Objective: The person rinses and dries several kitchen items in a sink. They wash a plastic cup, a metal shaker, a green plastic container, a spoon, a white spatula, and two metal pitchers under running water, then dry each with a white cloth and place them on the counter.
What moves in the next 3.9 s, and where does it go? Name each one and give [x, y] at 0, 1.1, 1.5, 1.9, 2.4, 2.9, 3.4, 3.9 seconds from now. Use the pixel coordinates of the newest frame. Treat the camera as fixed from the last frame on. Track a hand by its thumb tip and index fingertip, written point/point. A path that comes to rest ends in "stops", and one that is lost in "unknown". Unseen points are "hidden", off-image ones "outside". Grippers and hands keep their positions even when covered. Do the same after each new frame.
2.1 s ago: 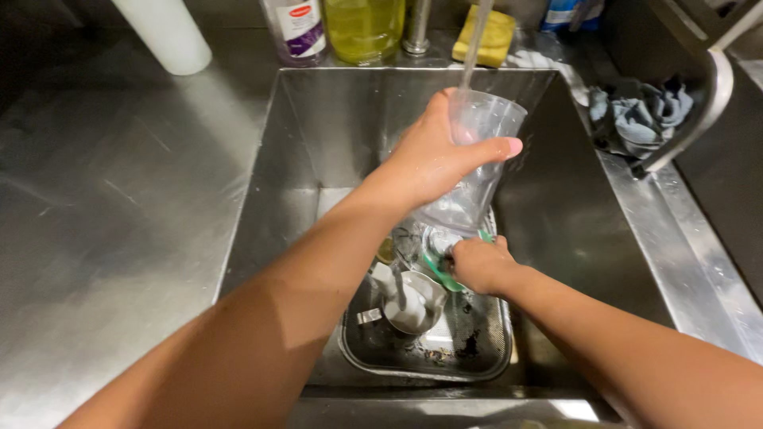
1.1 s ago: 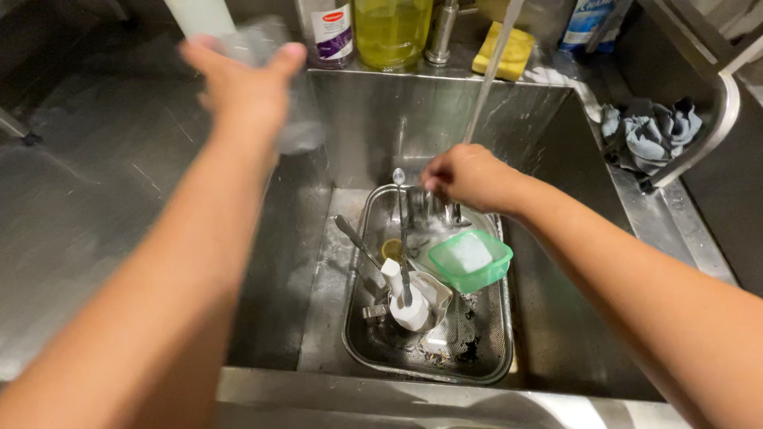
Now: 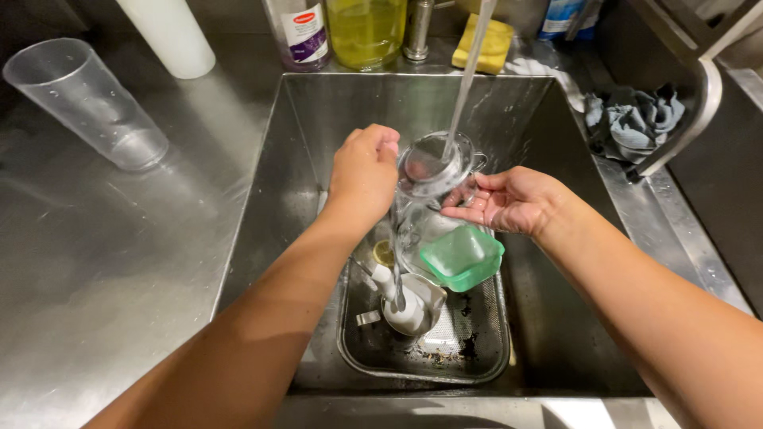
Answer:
steel cup with flanged base: [436, 169] [464, 183] [455, 177] [434, 195] [429, 183] [436, 168] [414, 201] [422, 151]
green plastic container: [461, 256] [461, 256] [461, 256] [461, 256] [461, 256] [461, 256] [461, 256] [451, 234]
left hand: [389, 144]/[393, 138] [427, 165]/[430, 172] [428, 143]/[427, 150] [444, 228]/[421, 187] [447, 206]/[415, 141] [449, 193]/[430, 155] [398, 165]/[433, 193] [403, 110]/[440, 159]
right hand: [475, 176]/[467, 177] [495, 161]/[471, 162] [493, 148]/[485, 137] [432, 150]/[423, 157] [407, 160]/[436, 177] [431, 160]/[422, 151] [493, 262]/[465, 250] [449, 171]/[441, 181]

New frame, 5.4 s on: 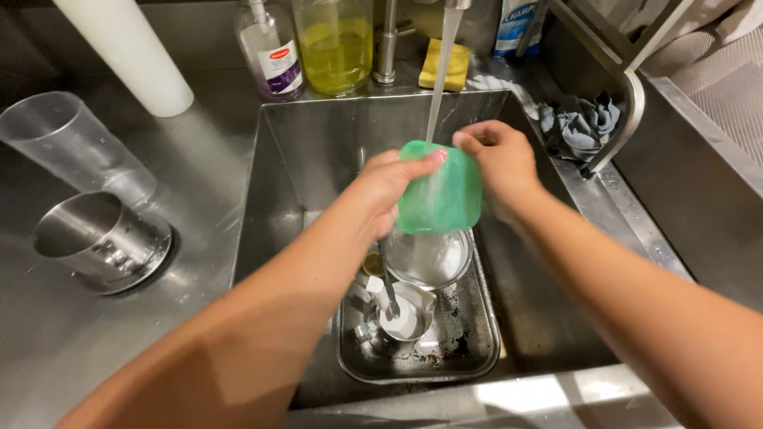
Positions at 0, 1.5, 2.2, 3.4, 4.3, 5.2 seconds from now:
green plastic container: [439, 187] [431, 148] [432, 152] [384, 174] [187, 151] [187, 151]
long metal bar spoon: [385, 268] [385, 268] [385, 268] [385, 268] [401, 157] [512, 88]
left hand: [437, 157]/[436, 160] [453, 188]/[462, 154] [450, 204]/[459, 186] [364, 158]/[370, 157] [310, 159]/[296, 121] [436, 166]/[446, 179]
right hand: [456, 136]/[457, 136] [488, 143]/[415, 176] [470, 155]/[426, 175] [440, 259]/[435, 254] [422, 143]/[435, 140] outside

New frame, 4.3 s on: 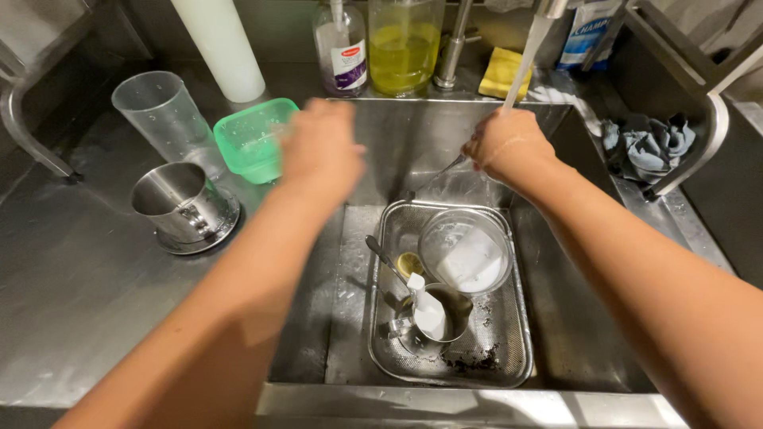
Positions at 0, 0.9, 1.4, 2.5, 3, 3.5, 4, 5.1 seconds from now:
long metal bar spoon: [455, 163] [593, 104] [485, 154] [458, 121] [401, 146] [244, 186] [230, 213] [230, 213]
white plastic scoop: [426, 307] [426, 307] [426, 307] [426, 307] [426, 307] [426, 307] [409, 310] [486, 207]
left hand: [354, 157]/[343, 118] [480, 174]/[488, 189] [360, 121]/[368, 121] outside [391, 129]/[412, 134] [243, 202]/[239, 203] [297, 228]/[266, 218] [450, 171]/[446, 174]
right hand: [464, 150]/[478, 149] outside/[696, 4] [655, 170]/[641, 185] [482, 171]/[482, 208] [452, 231]/[448, 262] [370, 224]/[360, 232] [410, 302]/[406, 274] [541, 250]/[541, 230]

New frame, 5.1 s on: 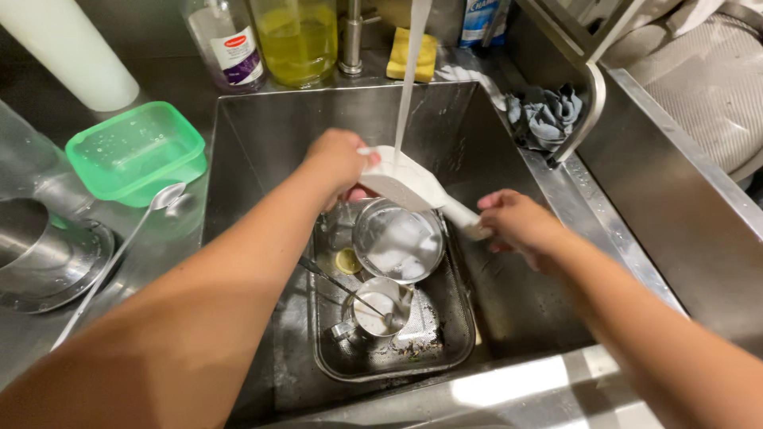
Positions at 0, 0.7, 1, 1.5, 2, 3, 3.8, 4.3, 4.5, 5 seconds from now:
white plastic scoop: [417, 191] [396, 191] [403, 187] [410, 199] [415, 145] [382, 101] [387, 187] [185, 195] [131, 251] [100, 284]
long metal bar spoon: [343, 288] [343, 288] [343, 288] [343, 288] [343, 288] [343, 288] [343, 288] [343, 288] [331, 296] [364, 169]
left hand: [380, 158]/[377, 162] [397, 122]/[388, 123] [379, 107]/[395, 116] [397, 111]/[408, 140] [427, 112]/[419, 105] [407, 112]/[382, 104] [388, 200]/[377, 215] [207, 217]/[145, 207] [146, 267]/[106, 263] [167, 242]/[101, 263]
right hand: [478, 223]/[476, 204] [412, 152]/[382, 159] [422, 132]/[390, 144] [411, 136]/[412, 116] [389, 187]/[422, 161] [398, 135]/[389, 172] [391, 88]/[393, 109] [393, 275]/[388, 275] [344, 299]/[350, 274] [368, 118]/[378, 150]

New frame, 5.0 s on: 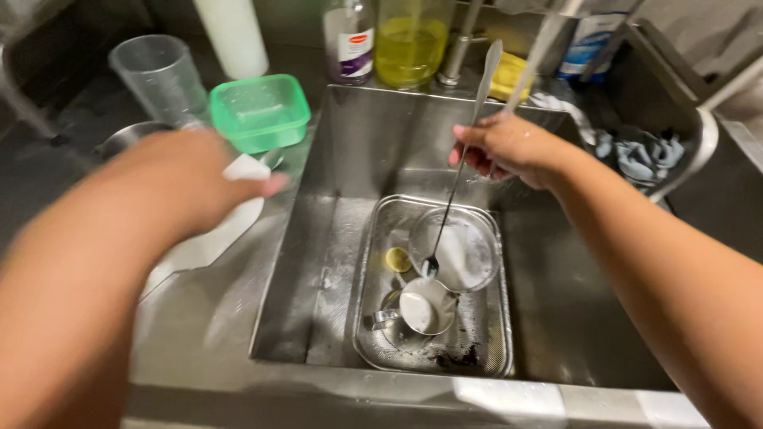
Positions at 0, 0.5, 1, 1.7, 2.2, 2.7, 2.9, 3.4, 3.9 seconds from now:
long metal bar spoon: [463, 161] [477, 195] [460, 158] [518, 158] [471, 148] [491, 195] [507, 157] [490, 180] [319, 148]
left hand: [269, 192]/[213, 197] [414, 155]/[409, 174] [407, 117]/[381, 103] [515, 103]/[513, 127] [438, 19]/[449, 37] [496, 145]/[504, 160] [455, 179]/[464, 198] [425, 243]/[428, 267] [282, 162]/[273, 184]
right hand: [453, 130]/[455, 160] [548, 183]/[528, 195] [508, 213]/[491, 205] [504, 120]/[481, 123] [465, 273]/[461, 274] [457, 204]/[450, 213] [466, 176]/[462, 185] [527, 127]/[532, 116] [494, 142]/[478, 155]

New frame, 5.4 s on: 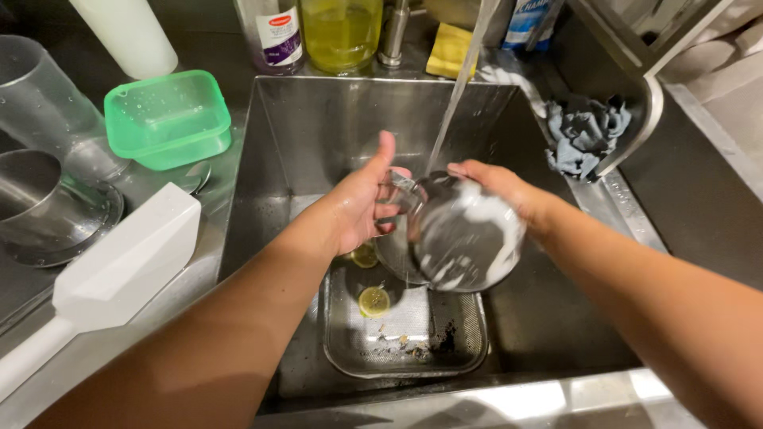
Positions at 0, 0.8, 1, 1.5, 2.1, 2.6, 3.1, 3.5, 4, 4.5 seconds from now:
small steel pitcher with handle: [463, 232] [370, 275] [374, 296] [386, 303] stops
clear glass jar: hidden [409, 243] [397, 239] [433, 203] [410, 197] [416, 223] [412, 224] [431, 215] [437, 219] [424, 160]
left hand: [386, 135]/[412, 177] [380, 322]/[381, 307] [368, 298]/[361, 295] [432, 141]/[454, 163] [408, 128]/[418, 150] [455, 159]/[430, 155] [455, 170]/[432, 171] [464, 154]/[448, 159] [474, 142]/[450, 152] [415, 67]/[419, 69]
right hand: [449, 173]/[441, 188] [426, 247]/[416, 240] [397, 217]/[376, 203] [449, 136]/[445, 131] [408, 133]/[404, 139] [397, 214]/[405, 195] [407, 216]/[419, 177] [441, 189]/[413, 190] [452, 165]/[421, 165] [443, 119]/[404, 146]

